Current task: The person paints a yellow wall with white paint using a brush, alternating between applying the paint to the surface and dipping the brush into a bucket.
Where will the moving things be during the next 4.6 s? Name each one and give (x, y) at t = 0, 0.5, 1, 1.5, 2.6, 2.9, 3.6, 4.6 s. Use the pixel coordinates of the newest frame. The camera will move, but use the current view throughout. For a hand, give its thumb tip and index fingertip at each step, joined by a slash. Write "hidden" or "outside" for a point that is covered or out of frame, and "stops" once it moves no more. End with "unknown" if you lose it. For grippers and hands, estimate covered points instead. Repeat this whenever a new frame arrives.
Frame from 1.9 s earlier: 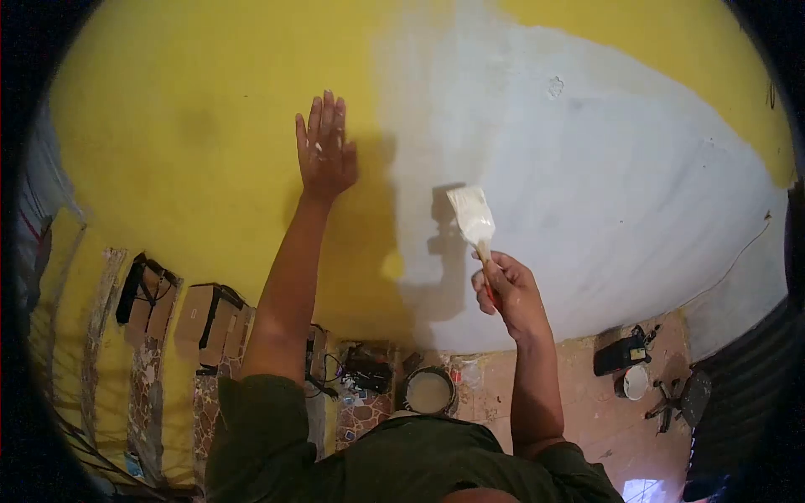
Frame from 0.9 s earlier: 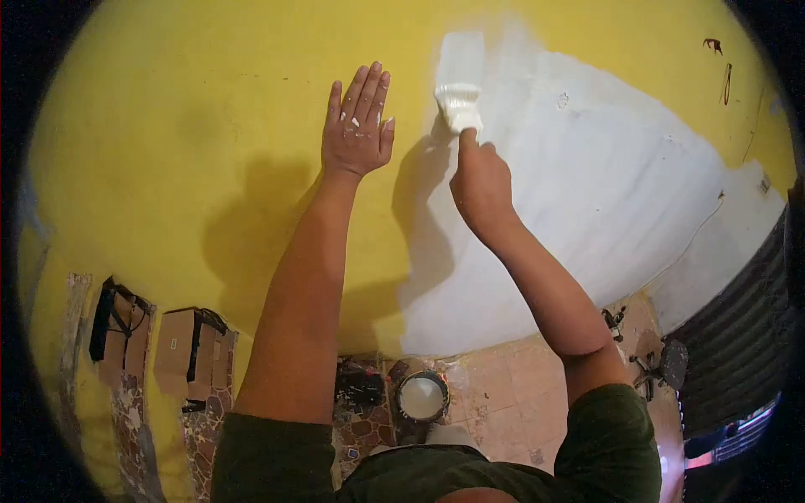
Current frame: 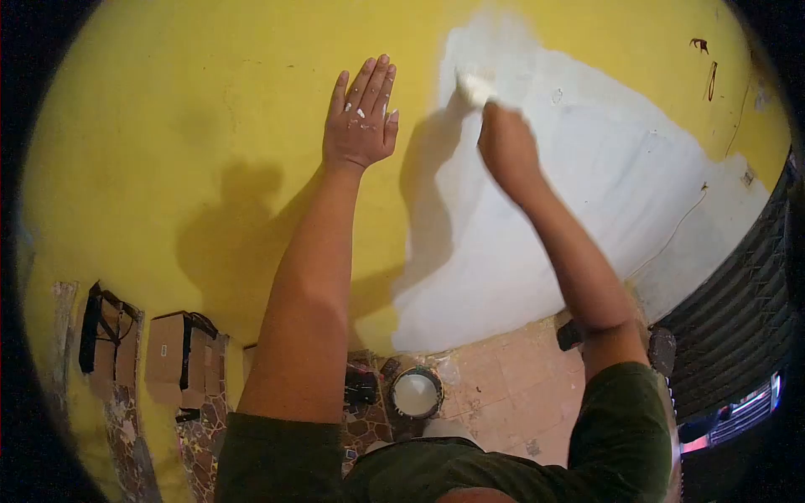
paintbrush with yellow and red handle: (485, 99) (474, 111) (462, 80) (469, 146) (475, 123) (476, 133) (460, 215) (494, 173)
left hand: (390, 111)/(392, 68) (390, 109)/(392, 69) (388, 109)/(392, 69) (390, 110)/(392, 71) (429, 323)/(421, 294) (437, 323)/(429, 292) (452, 323)/(446, 294) (479, 310)/(476, 286)
right hand: (493, 120)/(492, 122) (483, 106)/(491, 100) (462, 103)/(462, 105) (488, 143)/(488, 141) (497, 117)/(499, 112) (487, 148)/(484, 145) (465, 225)/(464, 224) (493, 172)/(499, 180)

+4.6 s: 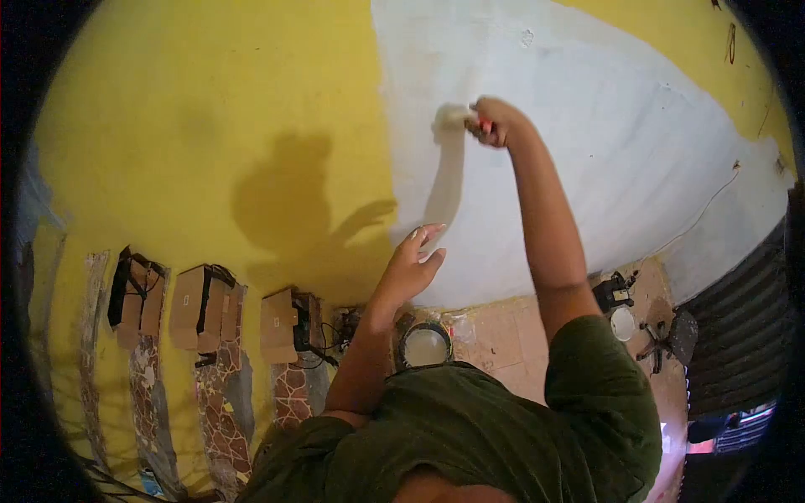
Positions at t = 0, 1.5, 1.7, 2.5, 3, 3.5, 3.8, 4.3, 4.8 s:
paintbrush with yellow and red handle: (467, 118) (407, 187) (403, 193) (417, 233) (396, 145) (420, 207) (392, 115) (418, 197) (427, 62)
left hand: (441, 253)/(441, 229) (409, 186)/(412, 193) (409, 191)/(412, 199) (417, 228)/(424, 239) (400, 154)/(408, 169) (423, 211)/(427, 215) (398, 121)/(403, 131) (422, 197)/(426, 211) (429, 71)/(431, 73)
right hand: (468, 118)/(471, 125) (459, 225)/(447, 238) (461, 231)/(449, 242) (451, 247)/(445, 256) (446, 245)/(442, 254) (448, 251)/(442, 260) (454, 248)/(447, 256) (442, 251)/(438, 260) (455, 245)/(448, 254)

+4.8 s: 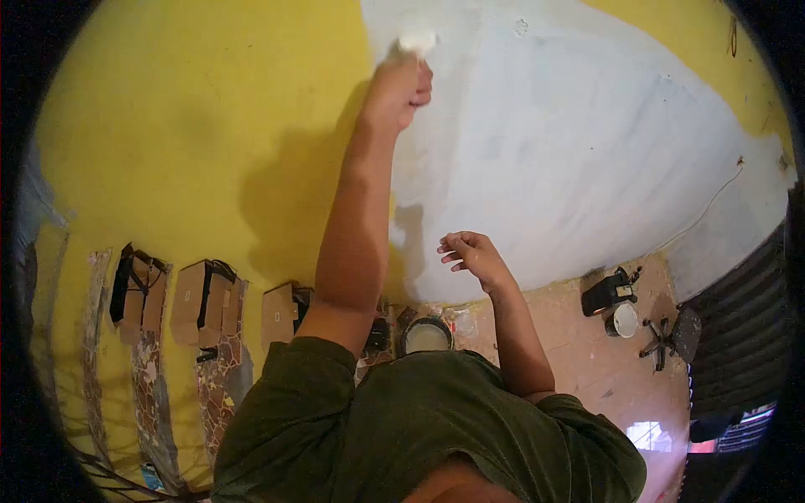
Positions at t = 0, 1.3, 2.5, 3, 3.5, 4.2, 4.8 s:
paintbrush with yellow and red handle: (416, 53) (407, 147) (411, 249) (384, 200) (394, 226) (394, 209) (384, 203)
left hand: (419, 62)/(420, 63) (408, 159)/(411, 170) (412, 249)/(411, 252) (389, 208)/(388, 207) (395, 230)/(400, 237) (395, 214)/(399, 220) (386, 210)/(391, 214)
right hand: (449, 237)/(443, 246) (455, 248)/(450, 257) (452, 255)/(447, 264) (454, 261)/(449, 271) (449, 271)/(446, 281) (444, 276)/(441, 284) (436, 273)/(433, 281)

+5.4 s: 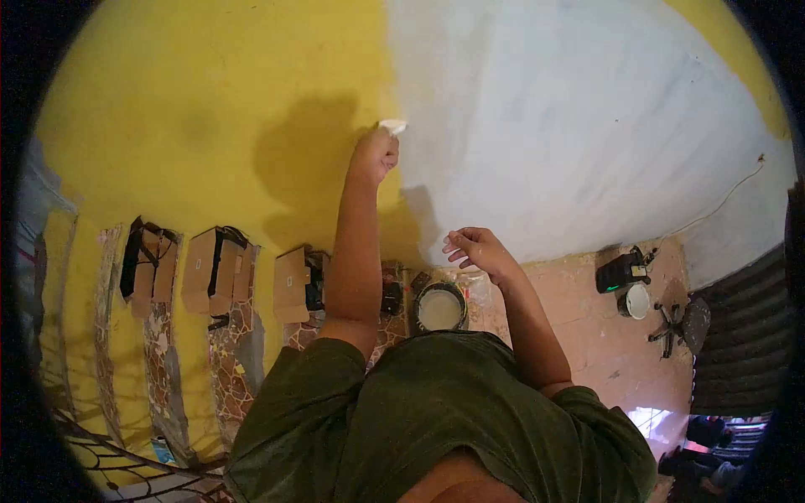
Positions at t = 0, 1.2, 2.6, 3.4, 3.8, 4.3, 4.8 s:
paintbrush with yellow and red handle: (391, 132) (438, 187) (443, 189) (464, 321) (455, 319) (443, 313) (442, 314)
left hand: (388, 134)/(388, 139) (439, 194)/(435, 191) (402, 268)/(412, 276) (410, 300)/(421, 310) (421, 313)/(429, 318) (419, 310)/(424, 314) (423, 313)/(431, 316)
right hand: (453, 235)/(449, 243) (464, 243)/(459, 252) (440, 190)/(440, 207) (461, 322)/(465, 324) (454, 323)/(455, 327) (443, 313)/(446, 316) (443, 316)/(447, 318)

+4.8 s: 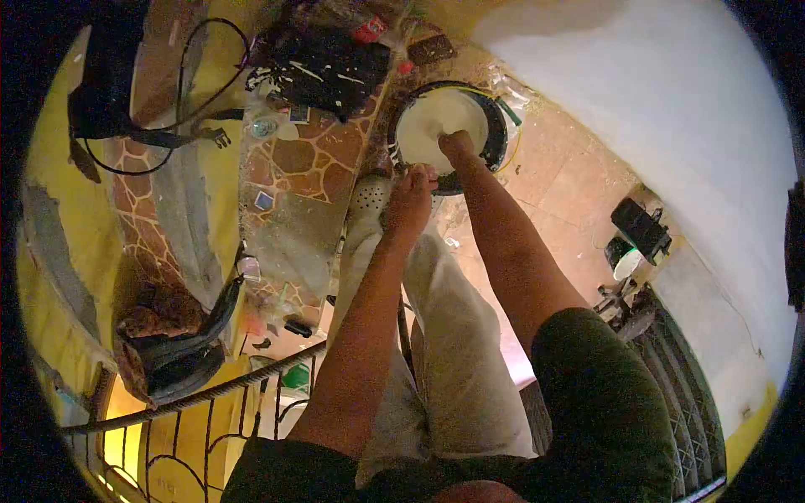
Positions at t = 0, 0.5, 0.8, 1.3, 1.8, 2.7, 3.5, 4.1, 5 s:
paintbrush with yellow and red handle: (441, 135) (442, 141) (459, 176) (472, 182) (464, 189) hidden hidden hidden hidden
left hand: (423, 164)/(432, 168) (416, 168)/(429, 178) (434, 176)/(440, 184) (460, 189)/(461, 198) (471, 195)/(474, 203) unknown
right hand: (442, 139)/(446, 147) (440, 156)/(444, 157) (459, 196)/(463, 192) (474, 199)/(477, 196) (458, 208)/(461, 207) unknown

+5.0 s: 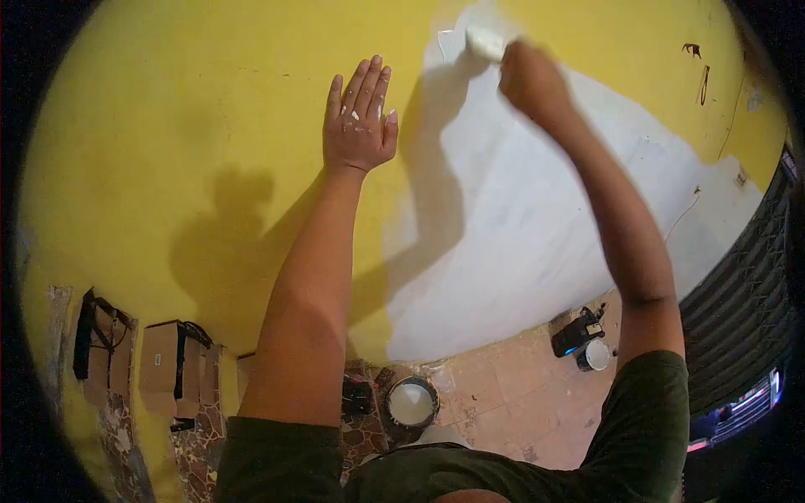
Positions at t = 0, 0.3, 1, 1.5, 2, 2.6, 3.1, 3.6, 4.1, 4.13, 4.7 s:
paintbrush with yellow and red handle: (499, 52) (465, 213) (438, 147) (473, 10) (437, 222) (441, 182) (441, 273) (469, 176) (464, 235) (470, 220) (445, 266)
left hand: (389, 111)/(386, 70) (389, 111)/(387, 70) (387, 107)/(381, 67) (388, 107)/(385, 67) (390, 112)/(382, 69) (421, 369)/(418, 345) (429, 371)/(423, 347) (453, 362)/(446, 335) (447, 362)/(438, 338) (448, 361)/(440, 337) (464, 353)/(455, 330)
right hand: (513, 63)/(515, 63) (482, 192)/(482, 187) (458, 159)/(453, 156) (492, 19)/(498, 18) (456, 222)/(453, 220) (446, 207)/(445, 201) (452, 272)/(450, 270) (480, 195)/(474, 191) (475, 244)/(472, 244) (483, 229)/(481, 231) (451, 282)/(448, 275)

